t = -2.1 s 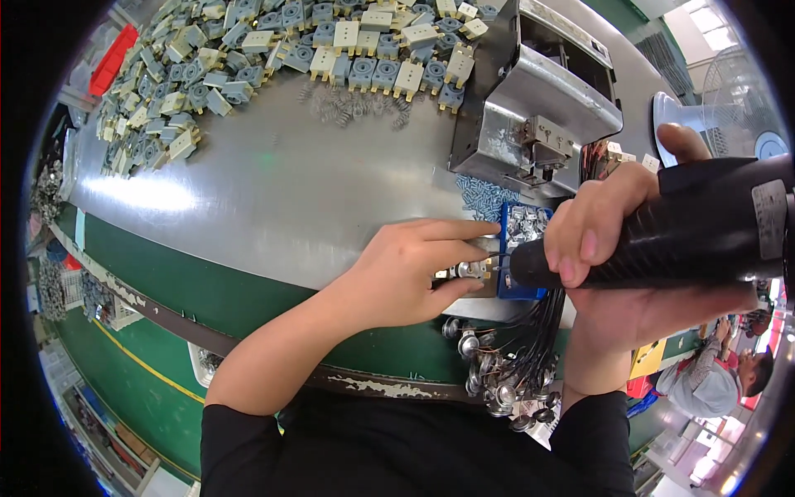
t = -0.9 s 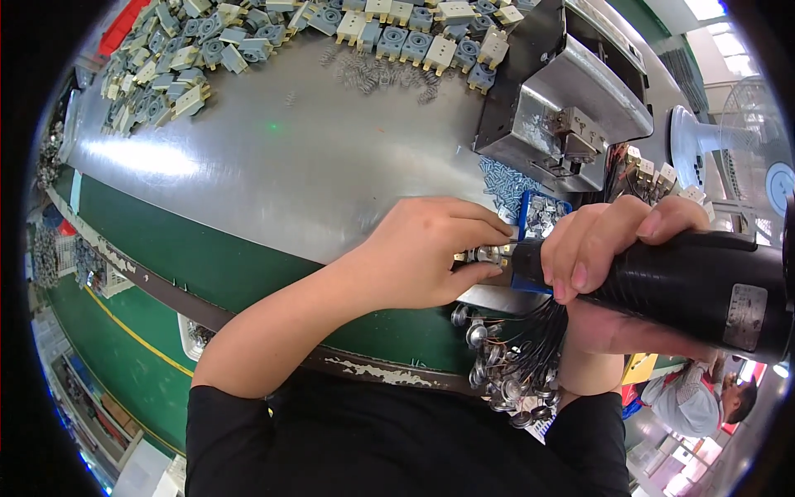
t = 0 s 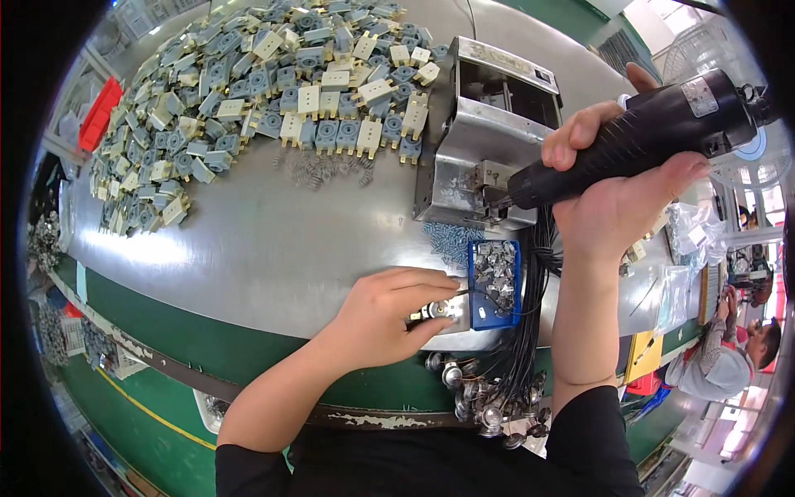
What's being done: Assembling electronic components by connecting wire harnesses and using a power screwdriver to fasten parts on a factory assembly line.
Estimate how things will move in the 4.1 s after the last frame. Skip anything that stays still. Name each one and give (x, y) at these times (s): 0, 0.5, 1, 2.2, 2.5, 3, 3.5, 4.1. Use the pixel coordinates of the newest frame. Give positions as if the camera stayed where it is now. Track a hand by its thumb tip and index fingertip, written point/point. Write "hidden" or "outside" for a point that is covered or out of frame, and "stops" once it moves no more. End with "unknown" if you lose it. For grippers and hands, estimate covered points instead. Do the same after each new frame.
black power screwdriver: (631, 139) (623, 134) (617, 143) (623, 258) (626, 268) (578, 158) (548, 148) (548, 148)
thermostat assembly with metal disc and black lead: (434, 311) (433, 308) (434, 309) (432, 307) (428, 309) (444, 312) (438, 326) (435, 328)
left hand: (447, 323)/(452, 296) (443, 323)/(450, 294) (445, 323)/(449, 294) (446, 319)/(449, 296) (445, 319)/(450, 296) (448, 322)/(452, 300) (446, 335)/(446, 317) (440, 341)/(431, 309)
right hand: (724, 178)/(614, 64) (707, 165)/(596, 68) (709, 181)/(580, 79) (631, 391)/(498, 227) (621, 392)/(503, 200) (627, 285)/(515, 99) (478, 343)/(467, 299) (469, 327)/(467, 310)

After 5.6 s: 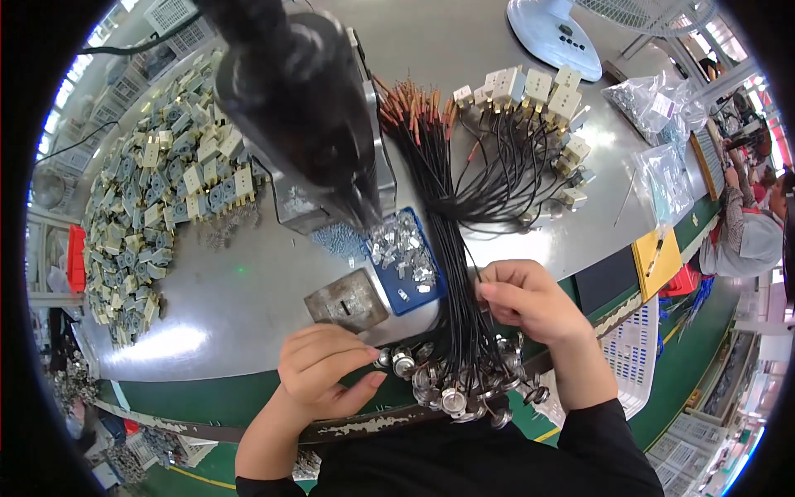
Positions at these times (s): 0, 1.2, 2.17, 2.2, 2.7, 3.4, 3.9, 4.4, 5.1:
round metal capsule with black lead: hidden (515, 362) (534, 372) (528, 375) (336, 385) (303, 317) (326, 348) (354, 370) (309, 324)
left hand: (384, 369)/(373, 355) (500, 422)/(502, 369) (505, 418)/(518, 382) (507, 422)/(514, 389) (357, 380)/(342, 380) (318, 331)/(314, 303) (332, 364)/(348, 325) (374, 389)/(365, 365) (306, 322)/(322, 300)
right hand: (479, 291)/(499, 308) (511, 380)/(536, 344) (537, 369)/(546, 332) (532, 373)/(541, 335) (392, 358)/(372, 338) (347, 339)/(329, 329) (351, 358)/(348, 348) (351, 388)/(383, 351) (357, 333)/(294, 307)

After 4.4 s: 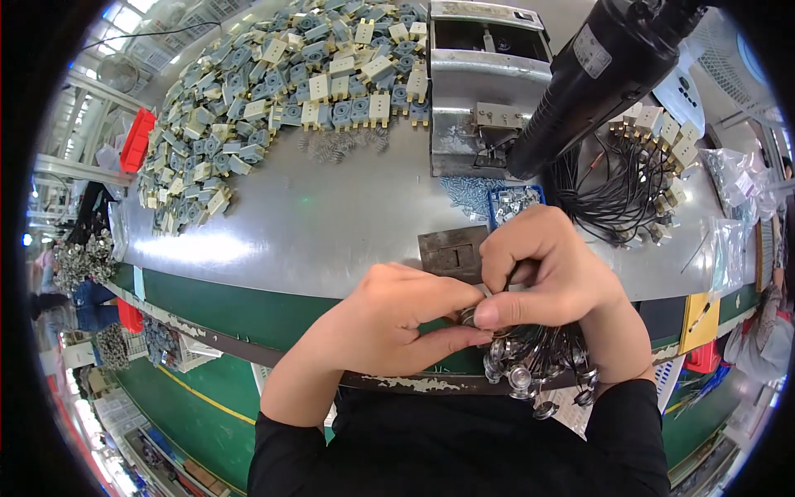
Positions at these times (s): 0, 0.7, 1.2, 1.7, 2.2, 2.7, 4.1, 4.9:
round metal capsule with black lead: (473, 316) (441, 259) (439, 249) (434, 245) (548, 227) (554, 253) (667, 318) (628, 301)
gray and cream switch housing: hidden hidden hidden hidden hidden (231, 242) (458, 260) (450, 262)
left hand: (479, 341)/(483, 314) (438, 257)/(455, 242) (433, 254)/(436, 236) (442, 244)/(436, 226) (256, 205)/(238, 189) (233, 246)/(227, 218) (463, 272)/(455, 256) (380, 154)/(370, 142)
right hand: (476, 331)/(510, 304) (486, 282)/(442, 237) (481, 259)/(439, 219) (480, 261)/(445, 229) (536, 247)/(526, 208) (544, 248)/(539, 232) (565, 230)/(568, 230) (544, 246)/(530, 240)

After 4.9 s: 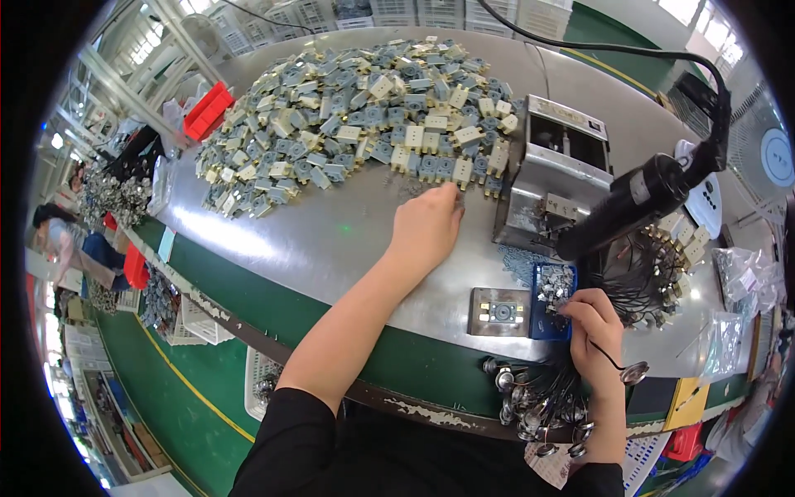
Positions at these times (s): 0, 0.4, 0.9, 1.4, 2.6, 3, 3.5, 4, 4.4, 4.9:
round metal capsule with black lead: (635, 372) (633, 297) (602, 257) (573, 253) (558, 273) (575, 265) (561, 279) (551, 262) (603, 262) (586, 310)
small coil spring: hidden hidden hidden hidden (509, 285) (508, 284) (515, 295) (465, 255) (494, 278) (512, 314)
left hand: (462, 212)/(455, 199) (516, 280)/(524, 272) (531, 293)/(530, 278) (527, 282)/(521, 259) (504, 297)/(494, 250) (499, 293)/(490, 251) (506, 309)/(501, 281) (467, 254)/(471, 239) (492, 281)/(505, 268) (507, 327)/(513, 314)
right hand: (577, 319)/(569, 312) (565, 320)/(564, 306) (548, 298)/(553, 285) (543, 291)/(548, 285) (522, 301)/(524, 281) (522, 302)/(528, 277) (525, 304)/(522, 289) (523, 302)/(530, 280) (603, 302)/(582, 285) (599, 336)/(592, 313)

